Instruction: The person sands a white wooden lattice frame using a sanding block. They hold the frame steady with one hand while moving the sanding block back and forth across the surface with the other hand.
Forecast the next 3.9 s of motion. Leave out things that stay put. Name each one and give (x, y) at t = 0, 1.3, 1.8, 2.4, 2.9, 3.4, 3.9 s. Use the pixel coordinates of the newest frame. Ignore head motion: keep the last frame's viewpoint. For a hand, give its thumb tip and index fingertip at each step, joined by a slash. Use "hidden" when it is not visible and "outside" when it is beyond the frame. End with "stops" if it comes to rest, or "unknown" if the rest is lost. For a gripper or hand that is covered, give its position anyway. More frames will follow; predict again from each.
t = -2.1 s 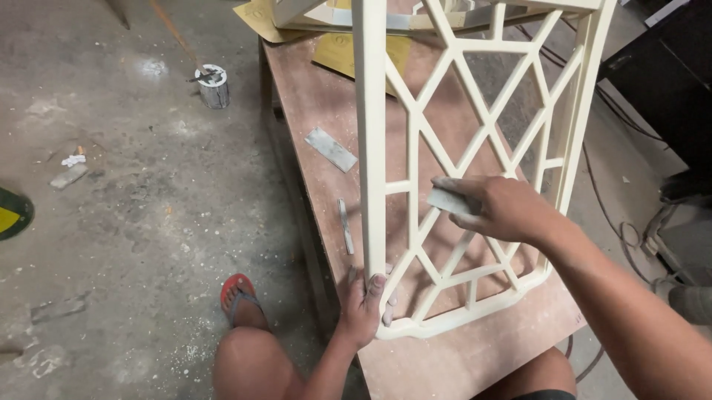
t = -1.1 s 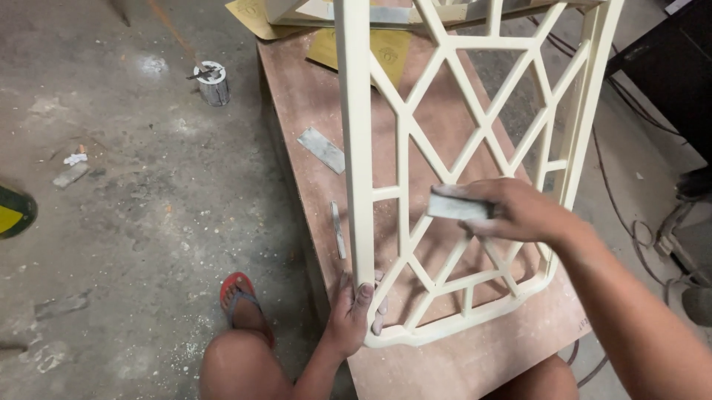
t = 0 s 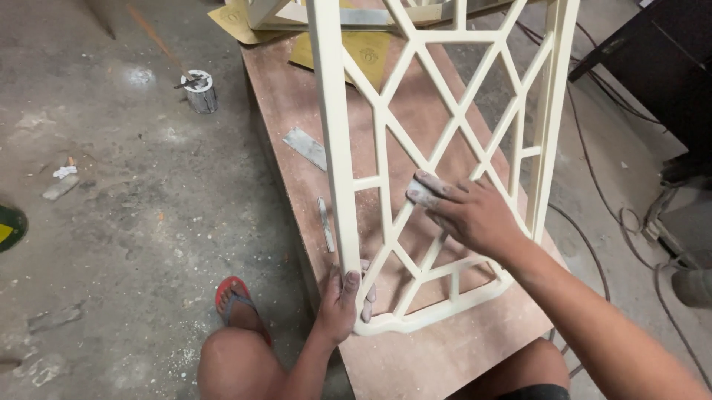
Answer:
grey sanding block: (428, 193) (428, 194) (420, 221) (419, 219) (421, 209) (438, 185) (418, 206)
right hand: (426, 213)/(411, 194) (429, 218)/(405, 200) (441, 239)/(399, 221) (424, 235)/(400, 215) (405, 232)/(399, 209) (434, 204)/(420, 177) (443, 233)/(394, 206)

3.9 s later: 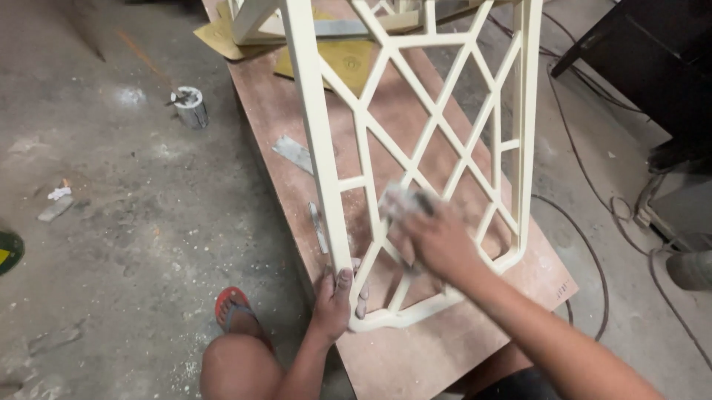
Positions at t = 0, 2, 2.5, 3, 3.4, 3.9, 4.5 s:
grey sanding block: (405, 203) (480, 362) (398, 241) (373, 194) (393, 197) (372, 203) (366, 201)
left hand: (346, 268)/(364, 264) (411, 288)/(368, 245) (365, 278)/(339, 251) (361, 277)/(345, 258) (358, 278)/(345, 261) stops
right hand: (431, 228)/(381, 205) (477, 343)/(474, 339) (412, 269)/(403, 244) (386, 219)/(398, 202) (394, 206)/(419, 209) (381, 208)/(370, 194) (370, 214)/(382, 202)

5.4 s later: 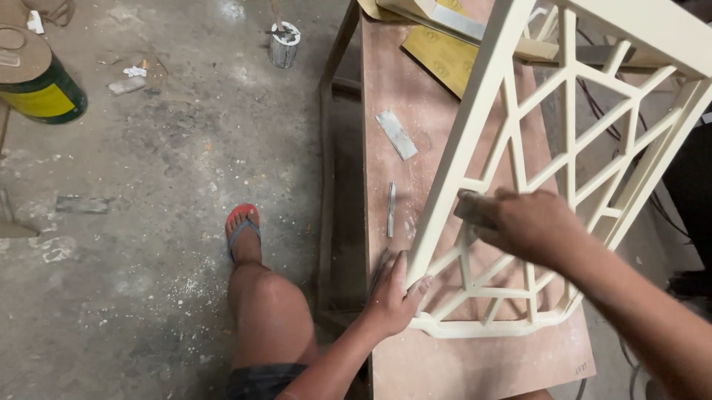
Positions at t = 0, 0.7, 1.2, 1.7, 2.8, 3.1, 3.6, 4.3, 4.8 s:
grey sanding block: (474, 209) (512, 219) (556, 288) (495, 395) (473, 193) (467, 192) (462, 195) (466, 195) (468, 189)
left hand: (427, 276)/(415, 267) (427, 276)/(418, 269) (420, 272)/(406, 243) outside/(505, 356) (448, 161)/(445, 178) (450, 160)/(445, 183) (451, 164)/(447, 185) (452, 169)/(447, 190) (448, 162)/(444, 187)
right hand: (476, 231)/(467, 203) (510, 241)/(532, 227) (548, 295)/(545, 311) (491, 379)/(467, 361) (466, 178)/(479, 199) (457, 176)/(473, 198) (454, 178)/(470, 199) (453, 185)/(470, 205) (458, 179)/(475, 197)

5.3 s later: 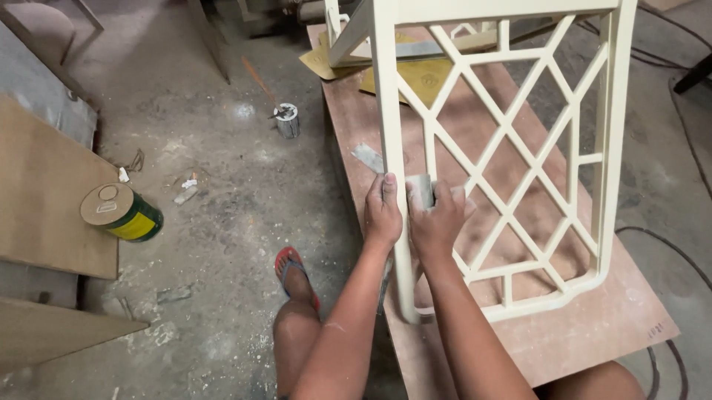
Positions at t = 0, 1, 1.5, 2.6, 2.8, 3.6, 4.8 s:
grey sanding block: (419, 191) (506, 351) (440, 230) (456, 228) (457, 224) (470, 213) (461, 221)
left hand: (387, 173)/(399, 192) (534, 381)/(525, 343) (452, 246)/(445, 208) (476, 246)/(469, 203) (474, 246)/(467, 203) (489, 237)/(481, 191) (484, 242)/(477, 198)
right hand: (407, 190)/(430, 201) (507, 341)/(499, 329) (534, 275)/(564, 253) (524, 267)/(544, 261) stops

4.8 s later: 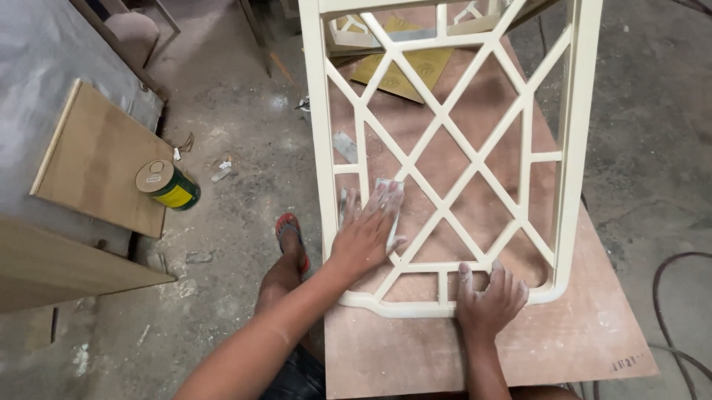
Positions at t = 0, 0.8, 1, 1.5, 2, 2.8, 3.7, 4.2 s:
grey sanding block: (387, 211) (386, 219) (401, 202) (391, 215) (403, 204) (405, 202) (390, 220) hidden
left hand: (410, 235)/(404, 190) (387, 236)/(400, 198) (420, 225)/(408, 180) (407, 235)/(399, 192) (420, 225)/(410, 180) (418, 228)/(409, 183) (405, 231)/(396, 192) (408, 193)/(398, 177)

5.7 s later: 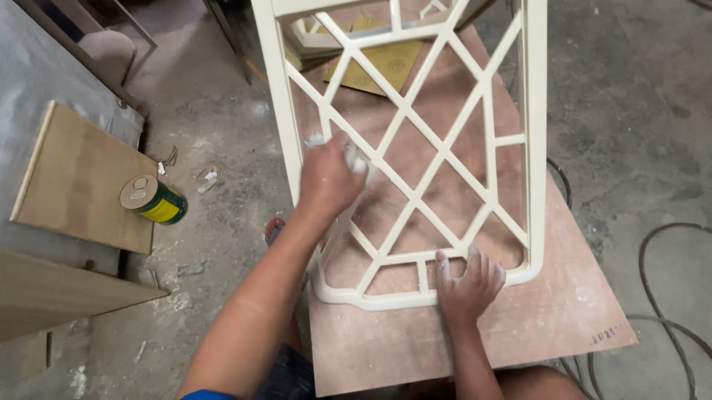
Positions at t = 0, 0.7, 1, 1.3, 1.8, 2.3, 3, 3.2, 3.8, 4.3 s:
grey sanding block: (356, 164) (398, 223) (381, 183) (374, 182) (355, 158) (381, 174) (371, 220) (397, 189) (377, 224) (462, 282)
left hand: (360, 171)/(355, 154) (359, 260)/(360, 237) (348, 228)/(344, 206) (334, 222)/(334, 205) (342, 227)/(338, 209) (339, 225)/(336, 207) (329, 224)/(333, 203) (320, 221)/(333, 203) (336, 228)/(351, 210) (345, 194)/(370, 189)
right hand: (437, 255)/(468, 247) (370, 224)/(379, 230) (365, 193)/(375, 187) (364, 191)/(373, 182) (336, 180)/(356, 153) (369, 191)/(384, 178) (357, 228)/(373, 221) (388, 204)/(392, 209) (374, 248)/(387, 225) (451, 282)/(466, 279)

